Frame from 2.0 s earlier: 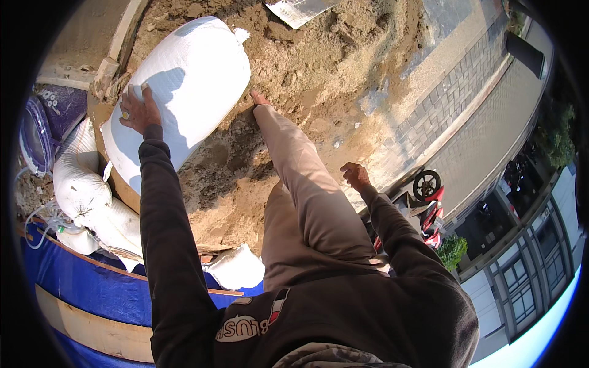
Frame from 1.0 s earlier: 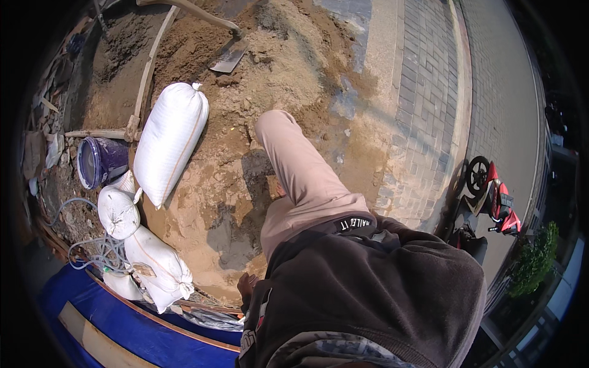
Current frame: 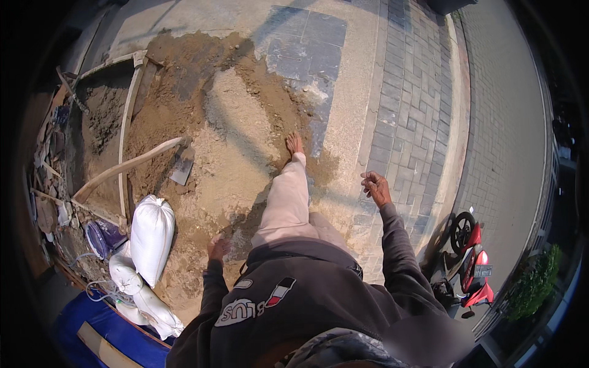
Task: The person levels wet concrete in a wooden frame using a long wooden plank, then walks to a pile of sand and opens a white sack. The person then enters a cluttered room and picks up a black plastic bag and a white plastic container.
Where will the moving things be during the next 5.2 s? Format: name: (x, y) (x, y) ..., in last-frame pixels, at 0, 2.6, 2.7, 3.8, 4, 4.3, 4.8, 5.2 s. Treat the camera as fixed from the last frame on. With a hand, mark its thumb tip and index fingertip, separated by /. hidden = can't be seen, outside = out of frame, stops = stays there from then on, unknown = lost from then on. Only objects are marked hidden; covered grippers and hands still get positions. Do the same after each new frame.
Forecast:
left hand: (223, 239)/(224, 237) (253, 8)/(252, 10) outside (136, 4)/(137, 4) (101, 30)/(103, 32) (76, 57)/(77, 59) (96, 39)/(97, 40) (69, 55)/(71, 56)
right hand: (368, 183)/(364, 177) outside outside outside outside outside (92, 13)/(92, 14) (79, 31)/(79, 32)

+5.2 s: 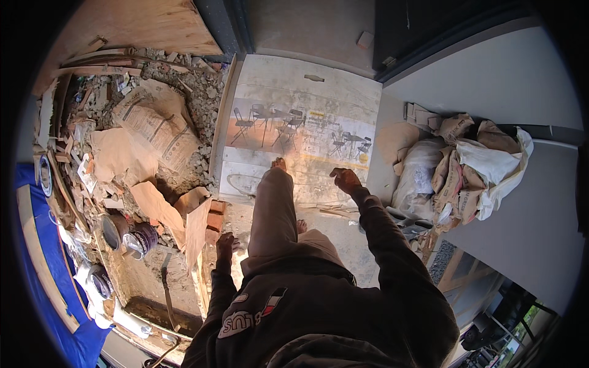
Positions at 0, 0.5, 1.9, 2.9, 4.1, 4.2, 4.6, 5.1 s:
left hand: (235, 236)/(235, 232) (206, 170)/(207, 171) outside outside outside outside outside outside
right hand: (341, 179)/(337, 175) (358, 201)/(357, 200) (380, 21)/(380, 24) outside outside outside outside outside

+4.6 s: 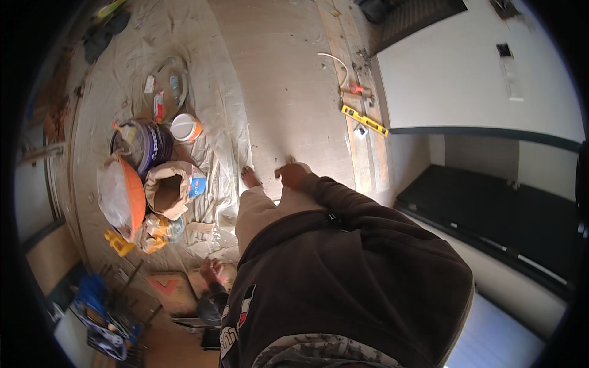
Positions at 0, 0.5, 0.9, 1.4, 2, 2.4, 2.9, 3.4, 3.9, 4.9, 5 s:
left hand: (209, 257)/(211, 255) (207, 224)/(209, 223) (195, 220)/(197, 219) (199, 235)/(202, 234) (201, 228)/(204, 227) (200, 220)/(203, 220) (204, 233)/(206, 231) (204, 236)/(206, 234) (202, 205)/(205, 206) (159, 92)/(164, 92) (155, 87)/(159, 88)
right hand: (286, 179)/(281, 177) (332, 189)/(330, 184) (329, 202)/(326, 200) (341, 224)/(340, 221) (351, 255)/(338, 248) (344, 247)/(338, 240) (362, 226)/(365, 221) (345, 201)/(345, 198) (342, 144)/(340, 144) (277, 25)/(273, 27) (276, 23)/(273, 26)

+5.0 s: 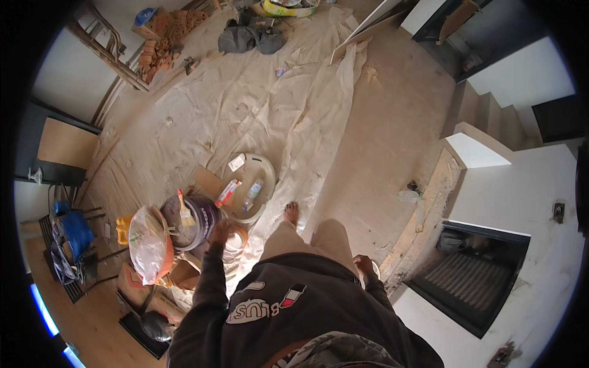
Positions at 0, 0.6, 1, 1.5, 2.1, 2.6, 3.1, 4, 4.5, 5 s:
left hand: (230, 220)/(234, 221) (250, 222)/(251, 222) (321, 209)/(320, 208) (274, 179)/(274, 180) (241, 144)/(242, 145) (259, 100)/(257, 104) (212, 90)/(214, 96) (207, 53)/(208, 58) (225, 19)/(226, 25) (238, 19)/(238, 24)
right hand: (356, 262)/(352, 260) (381, 189)/(381, 190) (386, 96)/(385, 99) (336, 97)/(338, 100) (331, 83)/(332, 86) (313, 36)/(312, 39) (295, 39)/(294, 41) (286, 28)/(288, 31) (272, 22)/(276, 27) (266, 25)/(275, 28)

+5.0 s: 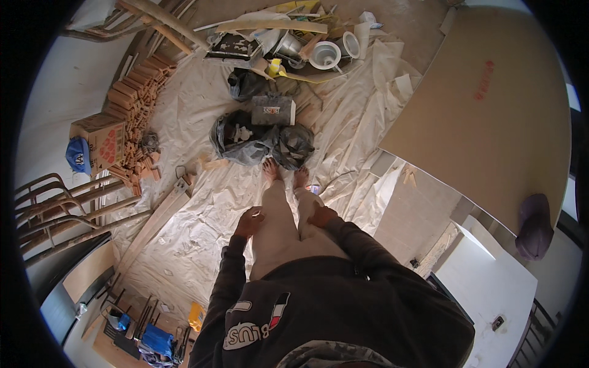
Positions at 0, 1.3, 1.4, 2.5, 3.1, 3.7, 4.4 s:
black plastic bag: (240, 139) (240, 139) (235, 137) (240, 136) (241, 143) (242, 146) (241, 157)
left hand: (263, 214)/(261, 209) (251, 156)/(239, 147) (248, 160)/(242, 155) (255, 160)/(254, 156) (267, 171)/(267, 169) (243, 151)/(240, 151) (232, 156)/(229, 151)

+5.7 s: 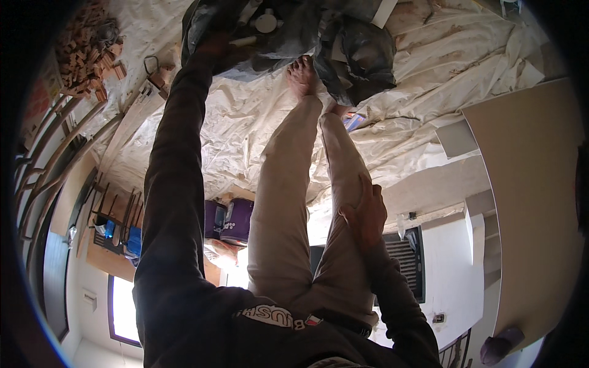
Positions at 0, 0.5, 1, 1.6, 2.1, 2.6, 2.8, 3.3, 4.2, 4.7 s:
metal file with white handle: (237, 42) (232, 47) (247, 66) (295, 202) hidden outside outside (227, 367) (279, 88) (227, 69)
left hand: (237, 44)/(236, 32) (227, 62)/(216, 62) (231, 115)/(257, 108) (236, 332)/(297, 283) unknown
right hand: (348, 209)/(366, 176) (346, 207)/(363, 178) (344, 203)/(364, 176) (330, 283)/(299, 232) unknown

